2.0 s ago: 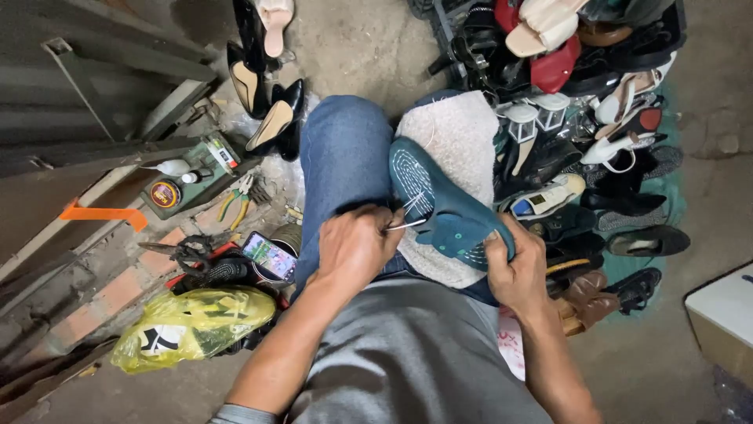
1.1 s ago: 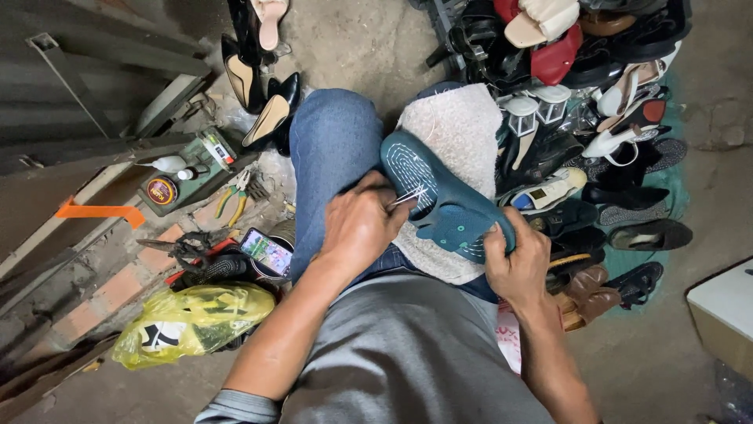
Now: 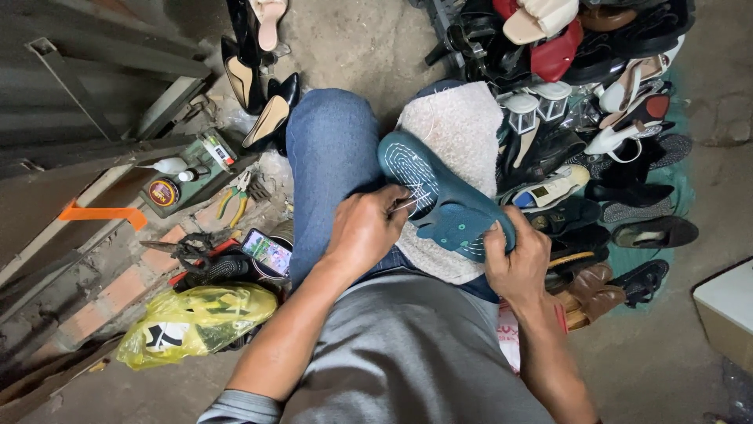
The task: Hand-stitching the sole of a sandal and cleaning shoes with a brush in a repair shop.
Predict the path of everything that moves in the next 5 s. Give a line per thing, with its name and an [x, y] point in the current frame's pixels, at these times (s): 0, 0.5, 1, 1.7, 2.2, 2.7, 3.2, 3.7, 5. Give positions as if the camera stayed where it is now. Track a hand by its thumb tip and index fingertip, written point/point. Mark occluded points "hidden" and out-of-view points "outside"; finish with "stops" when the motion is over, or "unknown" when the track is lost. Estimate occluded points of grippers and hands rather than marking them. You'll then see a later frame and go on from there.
teal rubber sandal: [447, 201] [420, 205] [392, 215] [407, 213] [409, 216] [428, 210] [477, 185] [471, 186] [420, 205]
stitching awl: [394, 208] [361, 216] [328, 219] [379, 222] [377, 220] [384, 215] [378, 185] [430, 194] [371, 205]
white stitching thread: [413, 196] [382, 189] [456, 204] [444, 235] hidden hidden hidden hidden hidden
left hand: [399, 212]/[406, 200] [381, 217]/[383, 214] [330, 227]/[325, 214] [369, 222]/[384, 216] [374, 222]/[376, 223] [395, 218]/[409, 206] [374, 203]/[384, 181] [418, 221]/[433, 210] [362, 214]/[386, 213]
right hand: [499, 221]/[488, 226] [439, 244]/[442, 235] [570, 220]/[577, 221] [505, 251]/[490, 272] [413, 311]/[440, 249] [429, 277]/[446, 259] [527, 208]/[510, 221] [521, 200]/[508, 215] [429, 240]/[428, 238]

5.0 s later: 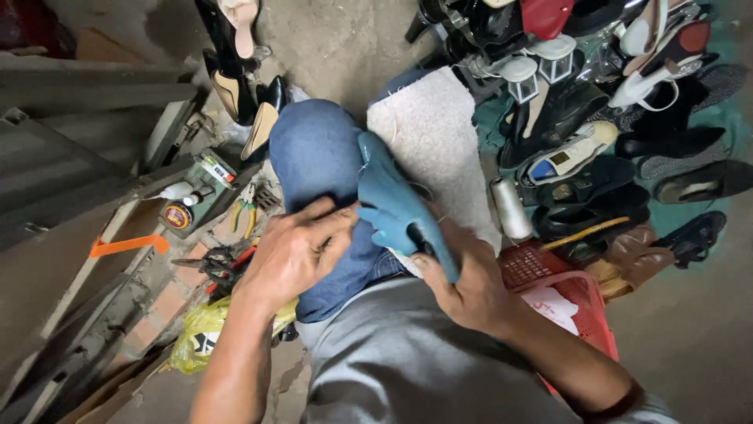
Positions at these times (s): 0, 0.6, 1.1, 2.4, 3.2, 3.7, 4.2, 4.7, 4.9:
teal rubber sandal: [400, 208] [401, 205] [367, 226] [368, 225] [433, 197] [453, 169] [448, 167] [443, 175] [441, 174]
stitching awl: [351, 216] [357, 203] [326, 215] [329, 213] [366, 217] [366, 217] [366, 210] [378, 211] [379, 208]
white stitching thread: hidden hidden hidden hidden [383, 199] [392, 194] [388, 192] [392, 186] [386, 176]
left hand: [343, 227]/[368, 220] [368, 205]/[347, 226] [333, 223]/[333, 226] [347, 218]/[338, 228] [402, 228]/[360, 222] [377, 219]/[373, 238] [394, 212]/[367, 175] [380, 195]/[368, 219] [368, 184]/[380, 169]
right hand: [409, 248]/[412, 243] [418, 265]/[422, 207] [486, 191]/[491, 169] [428, 214]/[416, 175] [466, 255]/[489, 186] [502, 183]/[485, 181] [498, 180]/[483, 182] [496, 178]/[493, 218] [493, 178]/[492, 219]

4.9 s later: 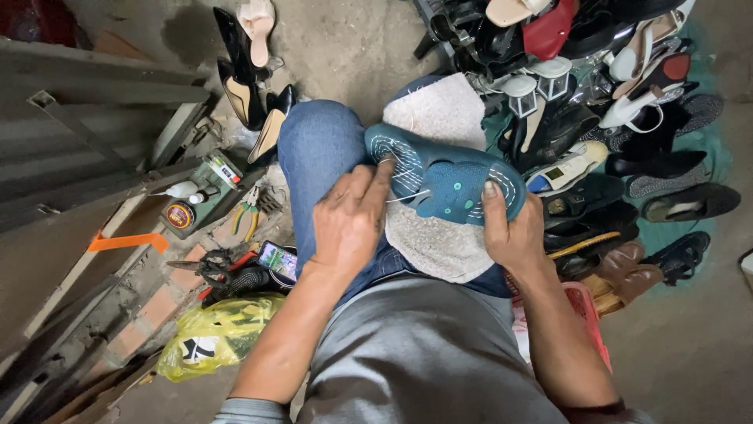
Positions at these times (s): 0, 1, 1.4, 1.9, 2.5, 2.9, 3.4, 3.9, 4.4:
teal rubber sandal: [446, 177] [447, 189] [449, 189] [453, 189] [465, 194] [469, 194] [465, 196] [464, 200] [433, 223]
stitching awl: [388, 201] [387, 224] [389, 230] [397, 237] [380, 215] [381, 211] [414, 207] [417, 208] [385, 220]
white stitching thread: [398, 172] [561, 184] hidden hidden hidden hidden hidden hidden hidden
left hand: [380, 178]/[393, 165] [403, 223]/[403, 205] [401, 216]/[408, 216] [399, 215]/[409, 225] [388, 221]/[390, 221] [382, 226]/[387, 207] [404, 232]/[423, 215] [404, 229]/[425, 216] [369, 238]/[394, 227]
right hand: [494, 182]/[489, 221] [627, 179]/[607, 206] [514, 235]/[493, 210] [513, 253]/[507, 235] [511, 225]/[509, 235] [519, 221]/[519, 233] [515, 222]/[511, 229] [514, 224]/[511, 233] [457, 264]/[450, 261]

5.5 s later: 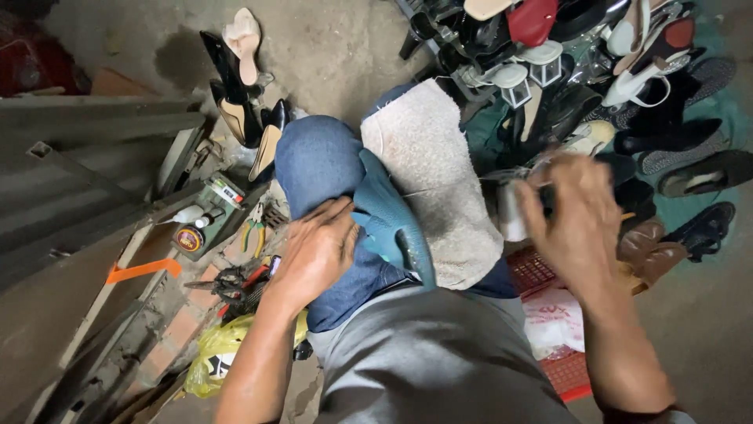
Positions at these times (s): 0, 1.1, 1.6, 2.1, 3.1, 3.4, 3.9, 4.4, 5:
teal rubber sandal: [391, 219] [370, 230] [362, 238] [362, 232] [437, 185] [436, 186] [433, 182] [428, 186] [414, 200]
stitching awl: [349, 214] hidden hidden [287, 260] [368, 238] [369, 242] [374, 210] [367, 230] [357, 245]
white stitching thread: [453, 185] [381, 203] [390, 217] [398, 229] [389, 201] [389, 203] [387, 195] [376, 191] [376, 199]
left hand: [352, 234]/[350, 224] [349, 217]/[347, 240] [354, 231]/[337, 245] [329, 256]/[300, 260] [396, 233]/[389, 234] [391, 236]/[378, 243] [376, 210]/[373, 221] [381, 222]/[384, 211] [377, 238]/[376, 219]
right hand: [518, 181]/[538, 181] [399, 223]/[387, 210] [419, 228]/[395, 220] [421, 240]/[402, 231] [483, 187]/[482, 216] [478, 181]/[482, 214] [484, 184]/[500, 223] [472, 191]/[490, 229] [522, 225]/[515, 207]

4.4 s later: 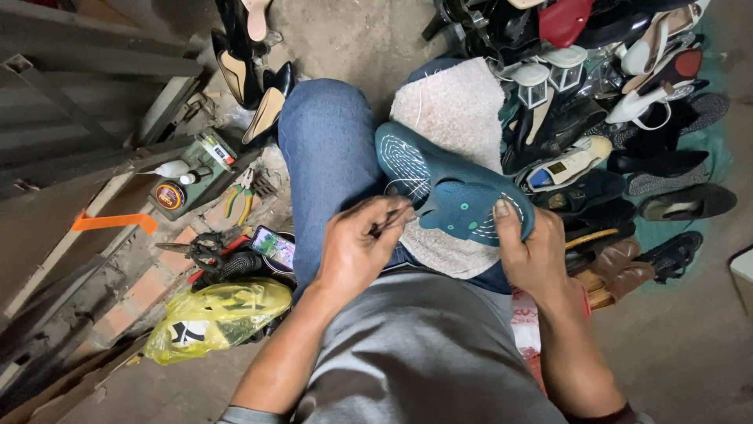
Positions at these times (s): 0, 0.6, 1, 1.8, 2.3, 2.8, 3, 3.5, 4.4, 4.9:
teal rubber sandal: [454, 188] [438, 202] [429, 201] [429, 201] [436, 196] [467, 192] [465, 190] [460, 192] [464, 193] [419, 217]
stitching awl: [386, 226] [368, 240] [360, 234] [363, 238] [373, 237] [382, 198] [398, 199] [429, 206] [424, 205] [373, 225]
white stitching thread: [402, 186] [383, 190] hidden hidden hidden hidden hidden hidden hidden hidden
left hand: [401, 220]/[409, 209] [391, 235]/[394, 215] [386, 226]/[390, 207] [389, 217]/[391, 220] [397, 216]/[403, 216] [384, 219]/[384, 187] [390, 223]/[400, 198] [411, 232]/[434, 220] [408, 233]/[431, 217] [364, 228]/[382, 232]
right hand: [504, 203]/[511, 244] [531, 243]/[525, 223] [515, 183]/[529, 171] [452, 279]/[462, 202] [453, 259]/[472, 238] [557, 200]/[539, 228] [555, 197]/[526, 211] [527, 212]/[553, 189] [540, 213]/[538, 203] [423, 257]/[435, 242]

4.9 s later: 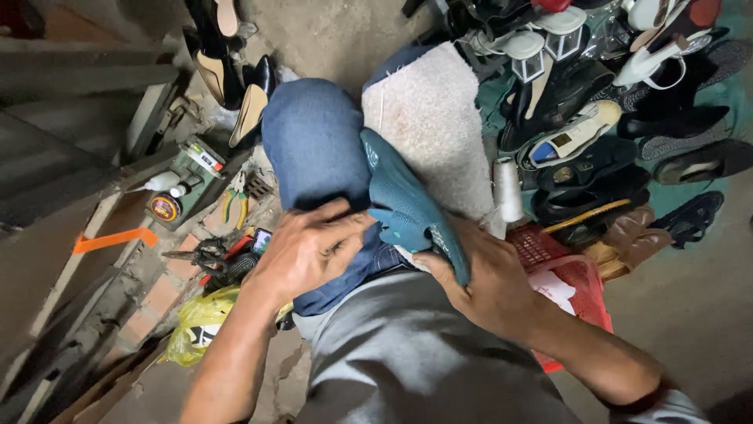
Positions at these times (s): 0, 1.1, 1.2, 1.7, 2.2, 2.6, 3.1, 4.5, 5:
teal rubber sandal: [409, 207] [367, 229] [370, 228] [382, 220] [322, 222] [379, 203] [448, 167] [444, 165] [484, 193]
stitching awl: [362, 220] [325, 218] [329, 224] [332, 227] [248, 254] [317, 235] [329, 231] [388, 199] [386, 230]
white stitching thread: hidden [402, 208] [403, 240] [409, 208] [388, 217] [452, 225] [395, 186] [402, 181] [395, 161]
left hand: [353, 224]/[373, 226] [331, 253]/[338, 243] [339, 256]/[338, 243] [357, 230]/[337, 240] [274, 242]/[259, 254] [362, 235]/[329, 220] [369, 222]/[348, 208] [393, 194]/[398, 185] [404, 222]/[406, 210]
right hand: [414, 250]/[428, 232] [417, 252]/[422, 246] [436, 277]/[424, 276] [420, 222]/[410, 188] [417, 221]/[400, 200] [537, 269]/[511, 269] [501, 184]/[487, 195] [494, 183]/[494, 197] [551, 176]/[546, 188]

